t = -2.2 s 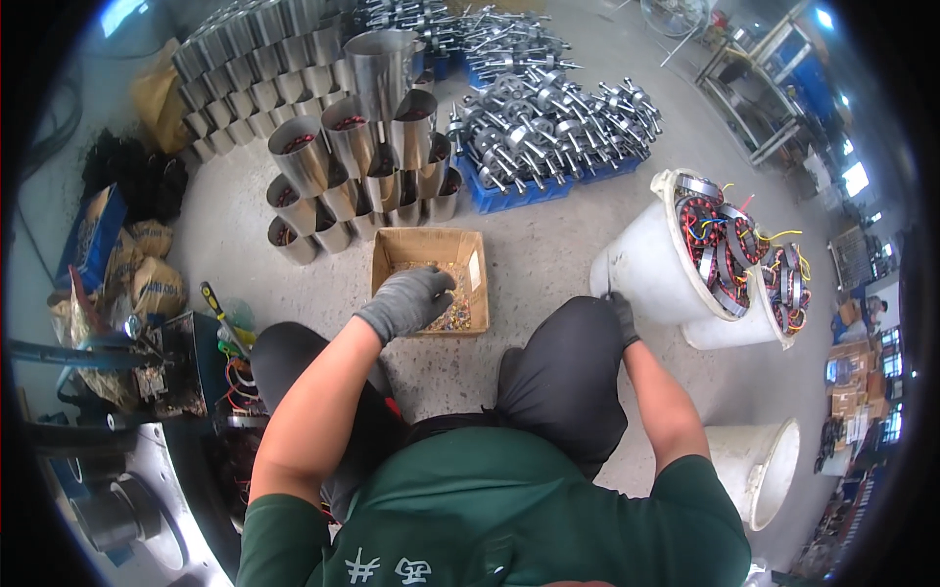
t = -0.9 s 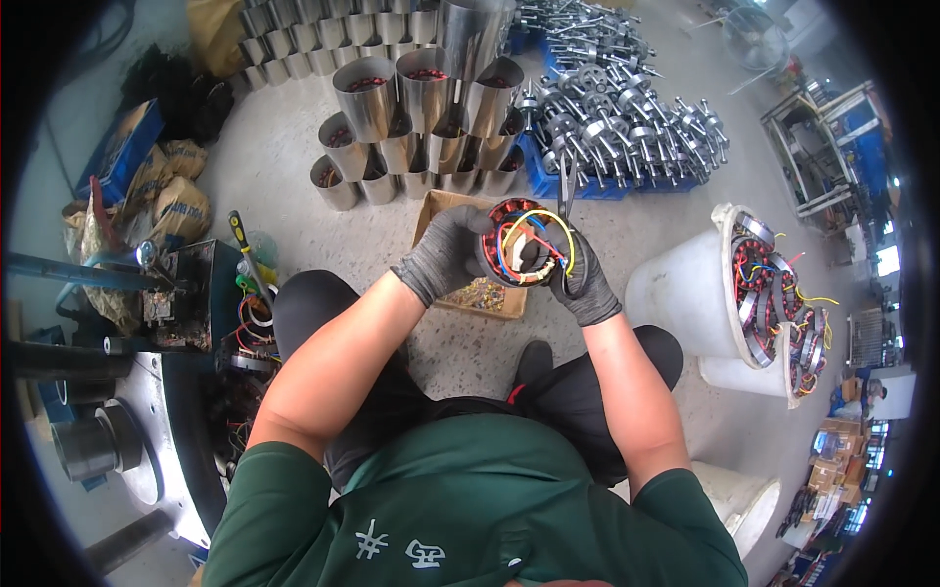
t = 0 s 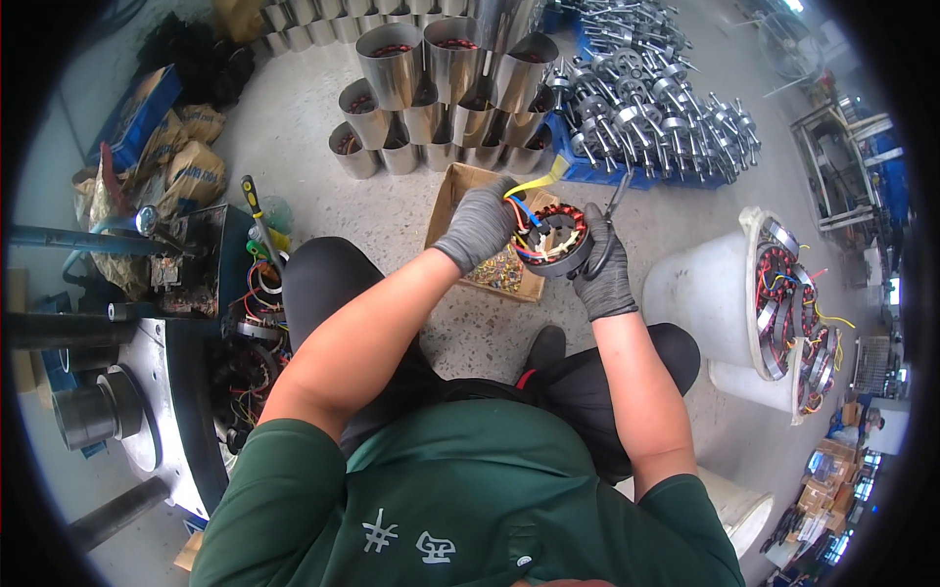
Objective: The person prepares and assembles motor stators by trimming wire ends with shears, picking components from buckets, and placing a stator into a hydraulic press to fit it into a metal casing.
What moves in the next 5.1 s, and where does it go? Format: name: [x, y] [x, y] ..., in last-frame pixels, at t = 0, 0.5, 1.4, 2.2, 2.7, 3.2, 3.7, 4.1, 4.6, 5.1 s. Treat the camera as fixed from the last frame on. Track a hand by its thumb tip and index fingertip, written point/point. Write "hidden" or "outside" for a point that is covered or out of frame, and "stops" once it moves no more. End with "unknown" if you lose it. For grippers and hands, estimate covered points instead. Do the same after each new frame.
motor stator with red coils and colored wires: [554, 239] [495, 257] [470, 258] [484, 271] [474, 263] [463, 254] [438, 220] [446, 254] [426, 220] [152, 428]
black-handled shears: [608, 225] [573, 246] [527, 264] [537, 256] [536, 272] [541, 260] hidden hidden hidden hidden
shallow cardboard box of wire clippings: [491, 247] [491, 247] [491, 247] [491, 247] [491, 247] [491, 247] [492, 231] [554, 241] [615, 248] [615, 248]
left hand: [517, 204]/[521, 195] [523, 202]/[531, 209] [485, 193]/[493, 200] [502, 234]/[500, 233] [492, 252]/[495, 238] [473, 203]/[479, 202] [434, 159]/[443, 158] [434, 175]/[445, 182] [394, 137]/[413, 141] [51, 428]/[54, 394]
right hand: [591, 205]/[575, 210] [553, 236]/[552, 236] [514, 260]/[511, 271] [520, 255]/[519, 268] [518, 275]/[518, 263] [532, 277]/[541, 269] [498, 296]/[499, 289] [544, 294]/[545, 294] [546, 260]/[549, 249] [467, 199]/[469, 190]

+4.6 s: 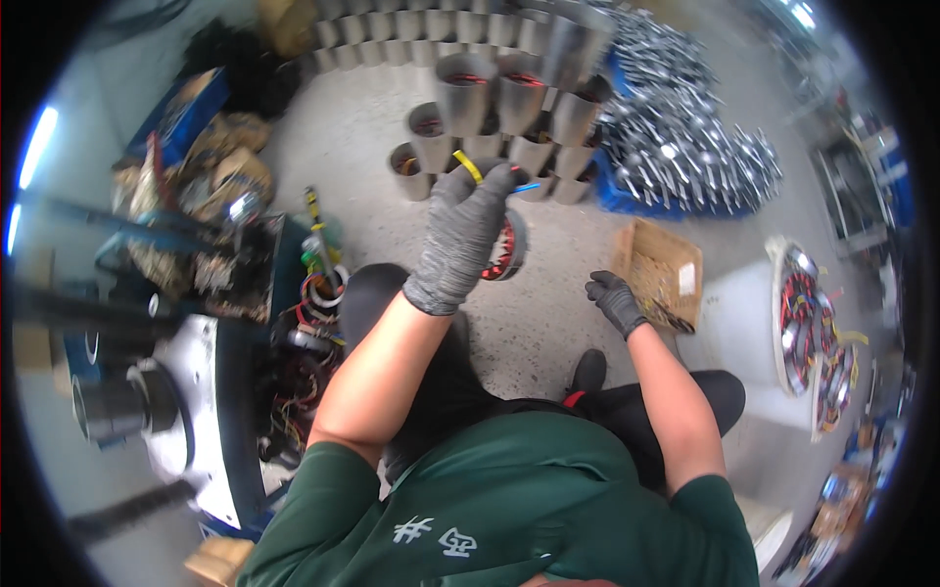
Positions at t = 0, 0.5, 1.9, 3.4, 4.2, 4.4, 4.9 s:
motor stator with red coils and colored wires: [504, 245] [222, 436] [216, 509] [203, 484] [185, 493] [190, 489] [191, 469]
thin metal pick: hidden hidden hidden hidden [160, 396] [170, 425] [189, 423]
left hand: [500, 168]/[510, 172] [93, 429]/[103, 390] [119, 488]/[114, 482] [232, 478]/[220, 486] [189, 518]/[186, 464] [191, 511]/[188, 456] [188, 493]/[199, 437]
right hand: [590, 287]/[591, 277] [539, 229]/[536, 220] [320, 263]/[320, 255] [204, 298]/[196, 294] [164, 393]/[156, 388] [176, 431]/[169, 417] [195, 432]/[181, 413]

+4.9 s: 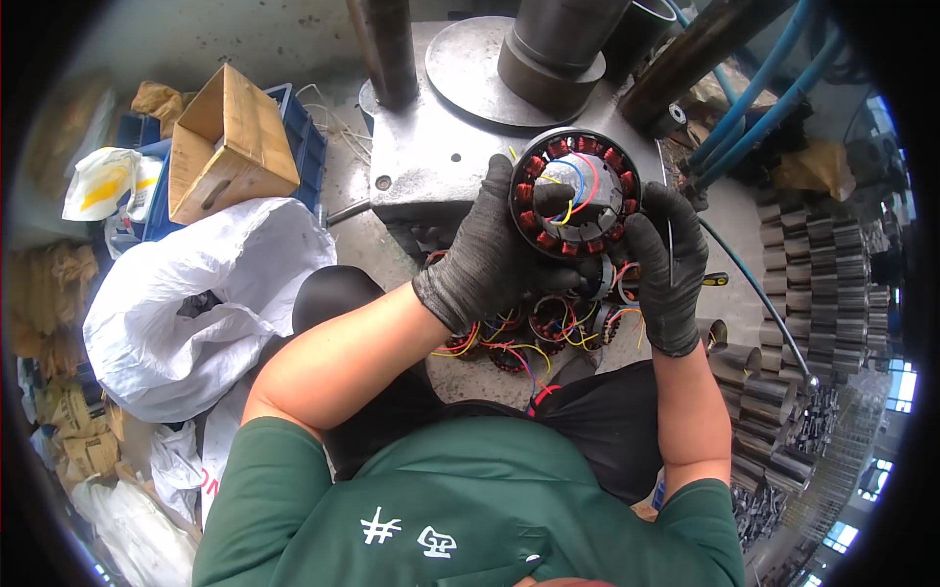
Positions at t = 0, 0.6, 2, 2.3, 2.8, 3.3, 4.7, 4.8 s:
motor stator with red coils and colored wires: [574, 194] [574, 185] [560, 189] [560, 192] [540, 176] [512, 135] [505, 150] [504, 152]
thin metal pick: [670, 242] [673, 241] [616, 125] stops
flat file with yellow and black handle: [708, 280] [708, 280] [708, 280] [708, 280] [708, 280] [681, 281] [546, 234] [544, 231]
left hand: [489, 147]/[578, 189] [485, 141]/[579, 173] [530, 165]/[539, 195] [521, 157]/[543, 201] [539, 175]/[512, 181] [512, 178]/[489, 119] [493, 185]/[479, 106] [492, 185]/[479, 109]
right hand: [631, 221]/[641, 192] [648, 208]/[637, 182] [573, 220]/[584, 161] [568, 220]/[573, 171] [603, 242]/[597, 220] [670, 278]/[668, 269] [564, 280]/[571, 245] [565, 277]/[568, 245]

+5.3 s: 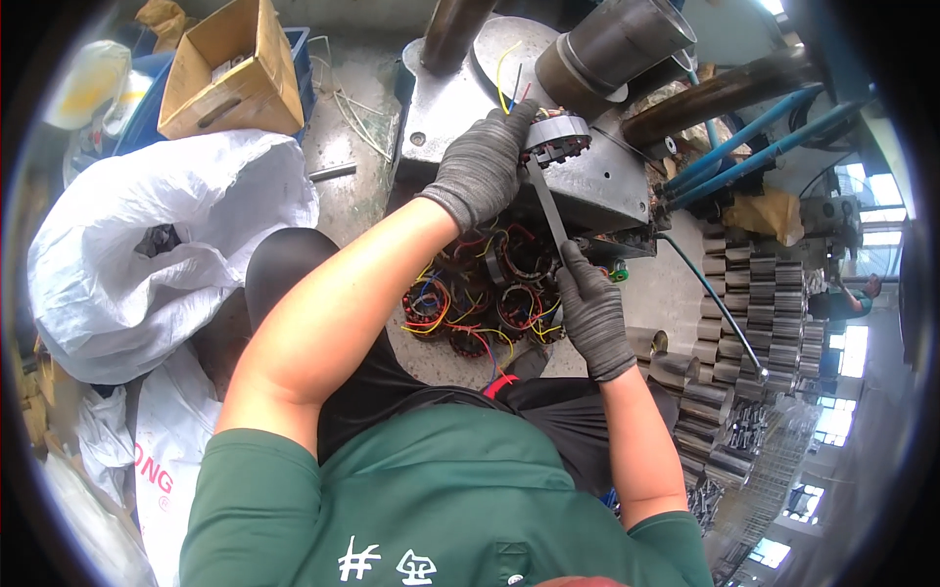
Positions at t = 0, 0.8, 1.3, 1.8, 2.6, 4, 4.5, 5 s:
motor stator with red coils and colored wires: [554, 141] [556, 138] [552, 137] [556, 136] [557, 131] [585, 156] [622, 220] [608, 239]
flat file with yellow and black handle: [558, 227] [549, 206] [548, 200] [554, 208] [561, 202] hidden [617, 318] [617, 318]
left hand: [515, 158]/[528, 106] [525, 162]/[534, 110] [520, 159]/[528, 107] [524, 161]/[532, 112] [542, 153]/[547, 111] [565, 172]/[556, 125] [592, 215]/[595, 168] [580, 239]/[602, 227]
right hand: [559, 266]/[564, 240] [548, 244]/[553, 217] [547, 233]/[554, 202] [553, 252]/[558, 224] [563, 242]/[565, 219] [641, 223]/[601, 208] [668, 237]/[625, 197] [647, 256]/[612, 215]

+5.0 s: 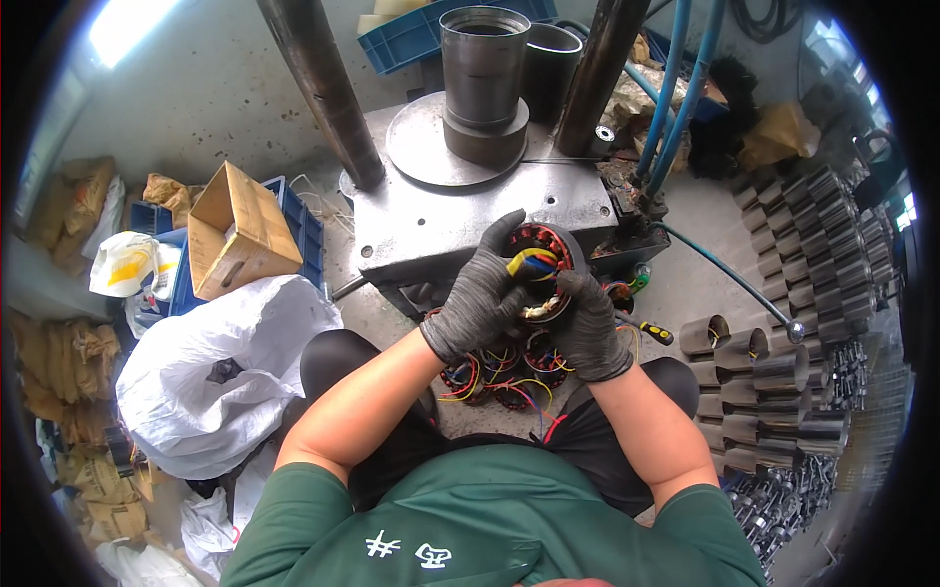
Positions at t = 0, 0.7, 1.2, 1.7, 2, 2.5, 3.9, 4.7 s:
motor stator with red coils and colored wires: [540, 271] [555, 262] [533, 285] [525, 298] [522, 203] [478, 1] [479, 12] [498, 7]
left hand: [520, 281]/[538, 261] [549, 337]/[551, 265] [516, 312]/[509, 248] [498, 314]/[504, 263] [510, 248]/[514, 200] [493, 23]/[473, 9] [490, 42]/[465, 17] [308, 317]/[306, 301]
right hand: [571, 274]/[536, 247] [621, 241]/[550, 235] [566, 281]/[548, 241] [562, 267]/[542, 269] [596, 224]/[558, 231] [573, 236]/[542, 258] [523, 280]/[506, 287] [538, 355]/[526, 340]

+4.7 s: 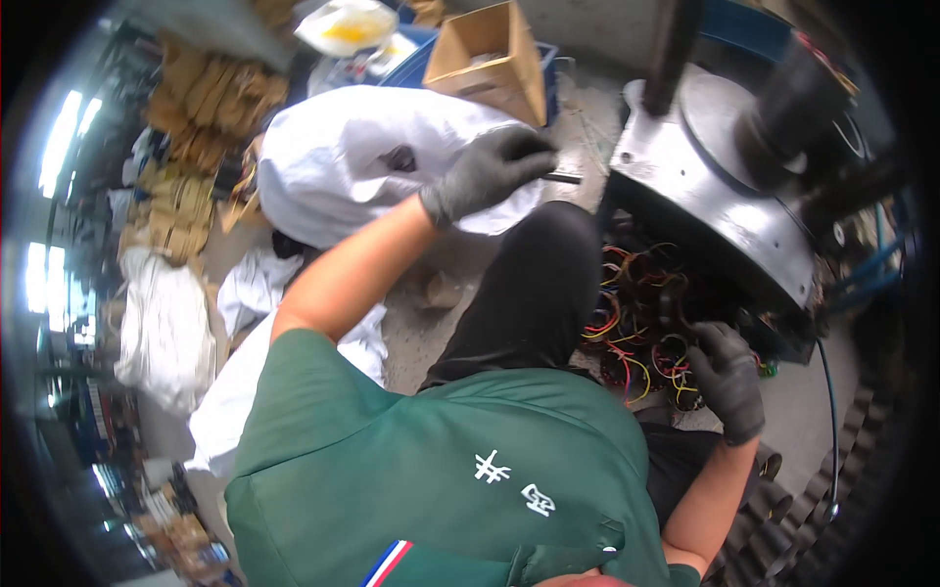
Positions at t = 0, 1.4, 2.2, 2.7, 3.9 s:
blue press lever with chrome ball knob: [833, 418] [854, 355] [861, 365] [859, 371] [854, 380]
left hand: [553, 167]/[556, 153] [444, 149]/[438, 143] unknown

